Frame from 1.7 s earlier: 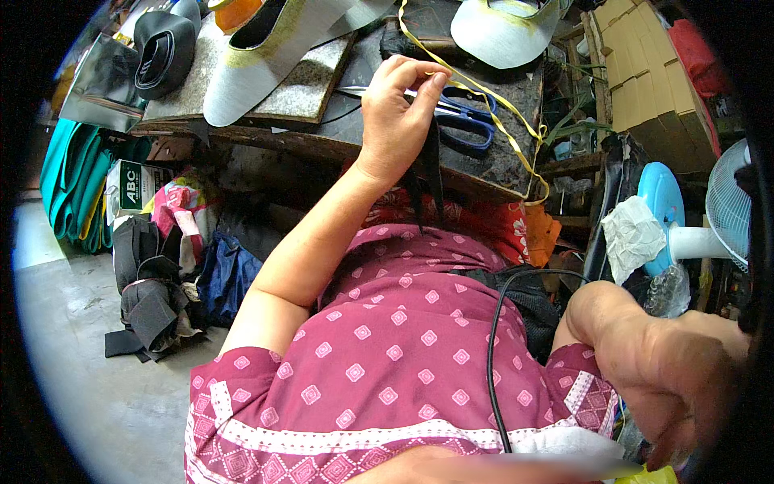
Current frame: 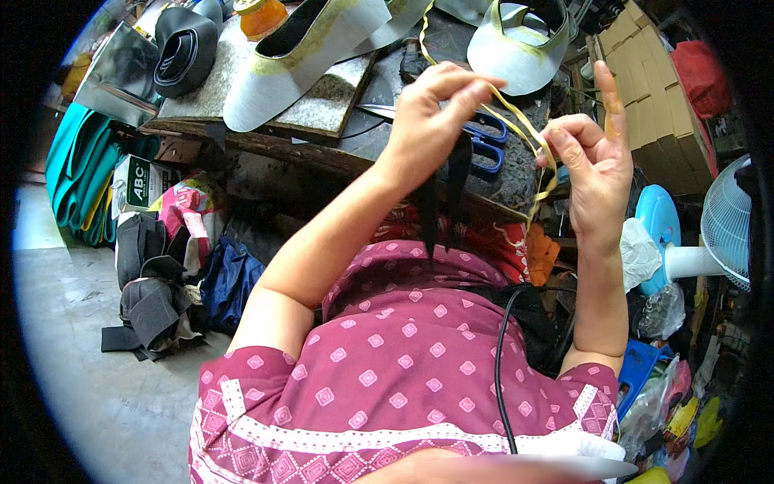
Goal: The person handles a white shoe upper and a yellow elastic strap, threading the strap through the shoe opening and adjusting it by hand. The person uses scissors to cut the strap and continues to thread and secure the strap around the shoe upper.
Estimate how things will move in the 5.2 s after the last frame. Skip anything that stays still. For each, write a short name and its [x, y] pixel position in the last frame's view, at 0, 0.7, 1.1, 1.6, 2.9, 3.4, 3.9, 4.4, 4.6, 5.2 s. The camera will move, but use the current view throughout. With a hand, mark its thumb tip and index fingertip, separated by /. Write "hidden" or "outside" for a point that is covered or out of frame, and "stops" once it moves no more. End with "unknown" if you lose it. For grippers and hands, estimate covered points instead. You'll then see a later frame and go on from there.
white shoe upper with black lining: [518, 46] [518, 46] [518, 46] [540, 31] [452, 92] [470, 71] [466, 104] stops
yellow elastic strap: [527, 128] [497, 106] [500, 93] [628, 157] [553, 138] [527, 136] [508, 183] [502, 174] [511, 161] [511, 162]
black fabric strip: [450, 188] [473, 148] [486, 147] [594, 165] hidden hidden hidden hidden hidden hidden
left hand: [492, 90]/[501, 88] [401, 17]/[441, 10] [391, 6]/outside [545, 64]/[531, 20] [407, 86]/[439, 80] [508, 128]/[505, 109] [479, 182]/[488, 168] [476, 174]/[475, 170] [482, 169]/[478, 148] [496, 184]/[484, 157]
right hand: [554, 129]/[593, 68] [501, 106]/[541, 41] [504, 99]/[548, 41] [659, 136]/[701, 128] [559, 126]/[605, 83] [536, 152]/[596, 85] [528, 186]/[551, 108] [524, 172]/[544, 94] [527, 157]/[553, 84] [521, 161]/[559, 92]

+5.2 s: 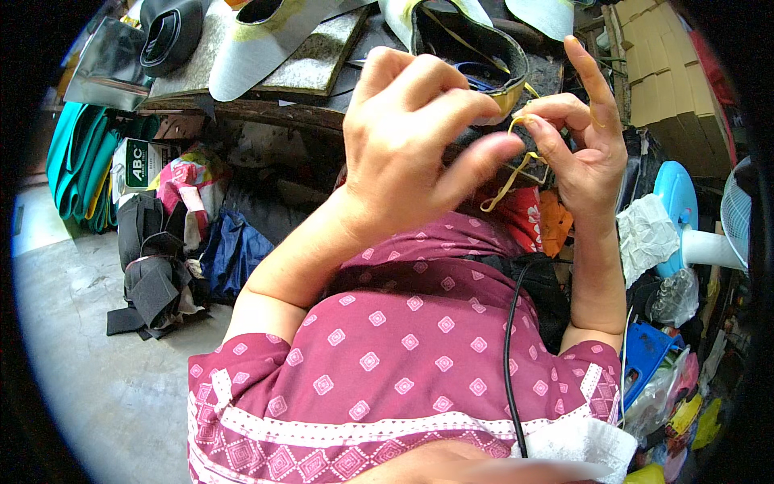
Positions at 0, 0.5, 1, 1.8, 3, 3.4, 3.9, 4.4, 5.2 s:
white shoe upper with black lining: [469, 46] [469, 46] [469, 46] [469, 46] [466, 43] [466, 37] [463, 40] [378, 64] [380, 72]
yellow elastic strap: [518, 121] [506, 174] [528, 124] [510, 104] [500, 102] [507, 93] [515, 78] [424, 85] [422, 96]
left hand: [500, 144]/[485, 112] [497, 131]/[497, 120] [467, 214]/[463, 168] [485, 113]/[458, 112] [495, 136]/[478, 86] [501, 109]/[484, 85] [486, 80]/[473, 67] [392, 115]/[387, 102] [388, 120]/[386, 108]
right hand: [530, 120]/[569, 45] [514, 150]/[564, 59] [542, 120]/[588, 49] [527, 100]/[543, 25] [520, 98]/[540, 22] [514, 94]/[535, 18] [545, 80]/outside [446, 72]/outside [446, 82]/outside

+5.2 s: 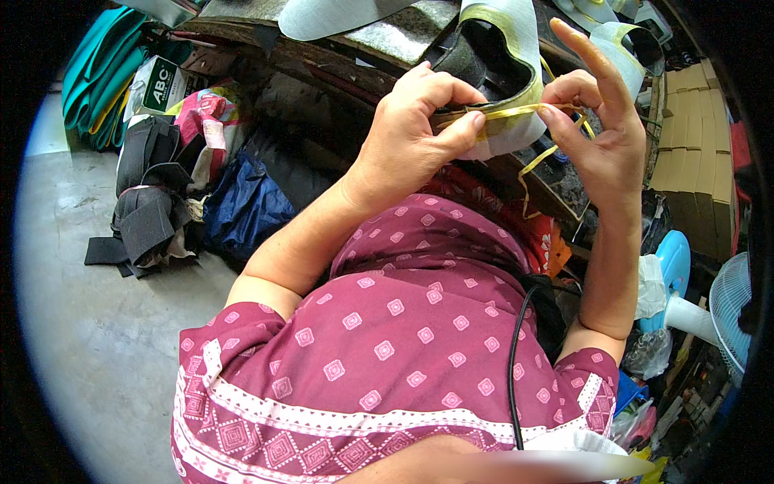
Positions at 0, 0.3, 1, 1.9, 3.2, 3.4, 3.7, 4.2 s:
white shoe upper with black lining: [498, 75] [497, 74] [513, 86] [513, 57] [537, 92] [533, 93] [532, 98] [531, 100]
yellow elastic strap: [518, 111] [509, 110] [539, 117] [557, 83] [576, 144] [567, 158] [574, 133] [569, 132]
blue-handled scissors: [553, 156] [553, 156] hidden [601, 136] [597, 65] stops
left hand: [474, 119]/[474, 107] [475, 117]/[481, 91] [450, 113]/[452, 98] [382, 106]/[411, 51] [534, 137]/[540, 104] [528, 140]/[536, 111] [523, 145]/[532, 115] [518, 148]/[527, 117]
right hand: [544, 108]/[556, 27] [532, 106]/[536, 28] [563, 115]/[592, 50] [614, 147]/[659, 90] [616, 154]/[602, 69] [595, 175]/[614, 73] [607, 132]/[620, 48] [607, 126]/[628, 54]

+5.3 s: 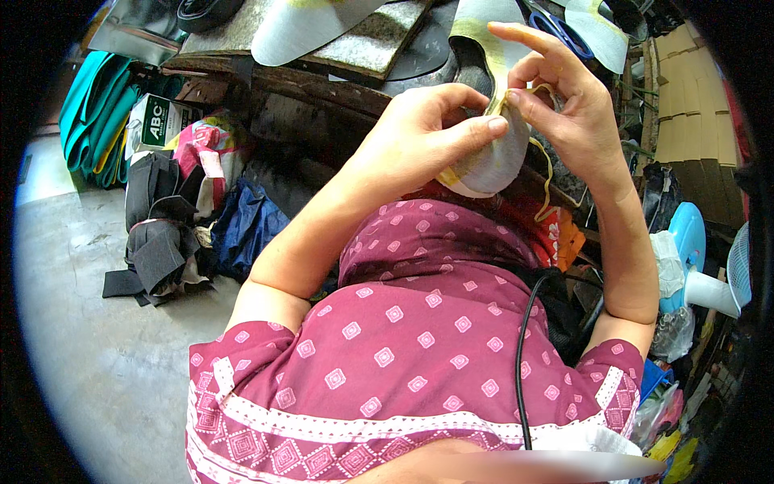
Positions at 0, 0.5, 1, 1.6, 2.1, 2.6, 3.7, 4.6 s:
white shoe upper with black lining: [493, 97] [491, 105] [492, 106] [495, 112] [488, 119] [495, 129] stops
yellow elastic strap: [502, 104] [491, 117] [497, 130] [497, 124] [503, 123] [498, 150] [502, 136] [499, 135]
left hand: [495, 126]/[490, 120] [480, 145]/[475, 141] [482, 145]/[478, 127] [483, 151]/[485, 132] [486, 148]/[484, 138] [474, 163]/[481, 149] [487, 160]/[485, 155] [493, 155]/[492, 153]
right hand: [513, 97]/[494, 27] [499, 119]/[480, 48] [508, 126]/[486, 51] [508, 114]/[488, 44] [499, 133]/[483, 61] [522, 149]/[497, 84] [524, 134]/[488, 82] [518, 127]/[476, 74]

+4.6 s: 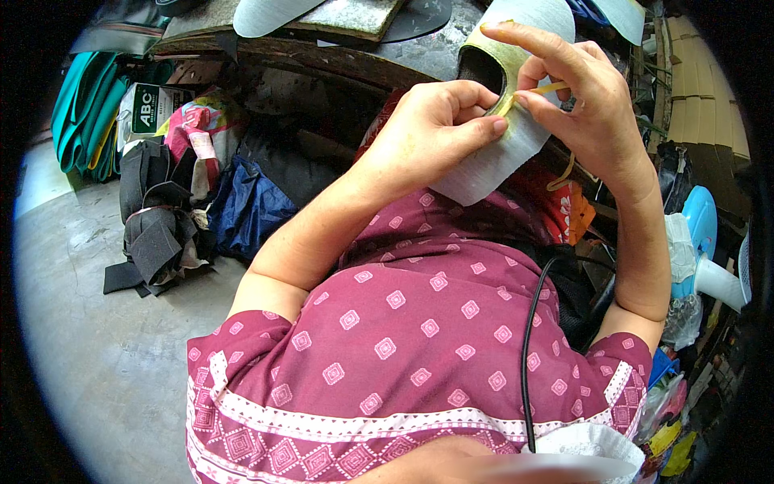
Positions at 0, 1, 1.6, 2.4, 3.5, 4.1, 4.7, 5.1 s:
white shoe upper with black lining: [505, 97] [524, 31] [507, 25] [504, 74] [508, 71] [506, 72] [507, 66] [487, 53]
yellow elastic strap: [510, 102] [551, 78] [548, 55] [532, 93] [537, 84] [538, 95] [530, 80] [540, 72]
left hand: [505, 124]/[502, 122] [506, 63]/[510, 51] [502, 64]/[503, 44] [490, 82]/[508, 64] [509, 100]/[497, 82] [510, 100]/[500, 82] [505, 96]/[495, 76] [510, 102]/[493, 87]
right hand: [532, 94]/[484, 33] [578, 100]/[584, 44] [586, 56]/outside [561, 102]/[548, 31] [553, 76]/outside [563, 96]/[540, 3] [544, 68]/outside [529, 79]/outside

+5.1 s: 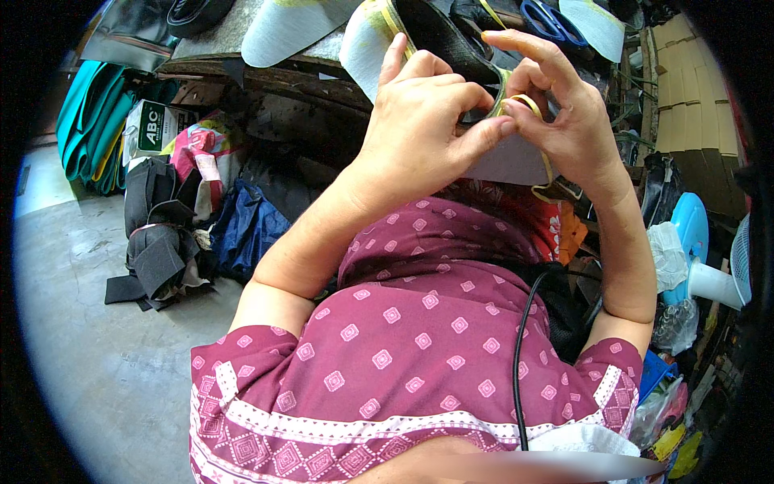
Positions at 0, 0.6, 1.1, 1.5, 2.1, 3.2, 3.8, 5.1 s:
white shoe upper with black lining: [472, 85] [520, 118] [494, 122] [488, 123] [578, 119] [469, 120] [474, 118] [474, 116]
yellow elastic strap: [520, 99] [548, 122] [515, 113] [505, 116] [601, 110] [484, 118] [485, 115] [490, 100]
left hand: [493, 129]/[478, 116] [510, 120]/[511, 105] [479, 134]/[482, 113] [482, 131]/[474, 119] [554, 111]/[554, 92] [461, 130]/[462, 115] [466, 134]/[463, 114] [460, 118]/[467, 102]
right hand: [511, 107]/[489, 34] [570, 134]/[570, 54] [540, 104]/[531, 34] [525, 102]/[512, 43] [616, 106]/[636, 51] [503, 112]/[492, 55] [505, 102]/[495, 40] [514, 91]/[495, 29]

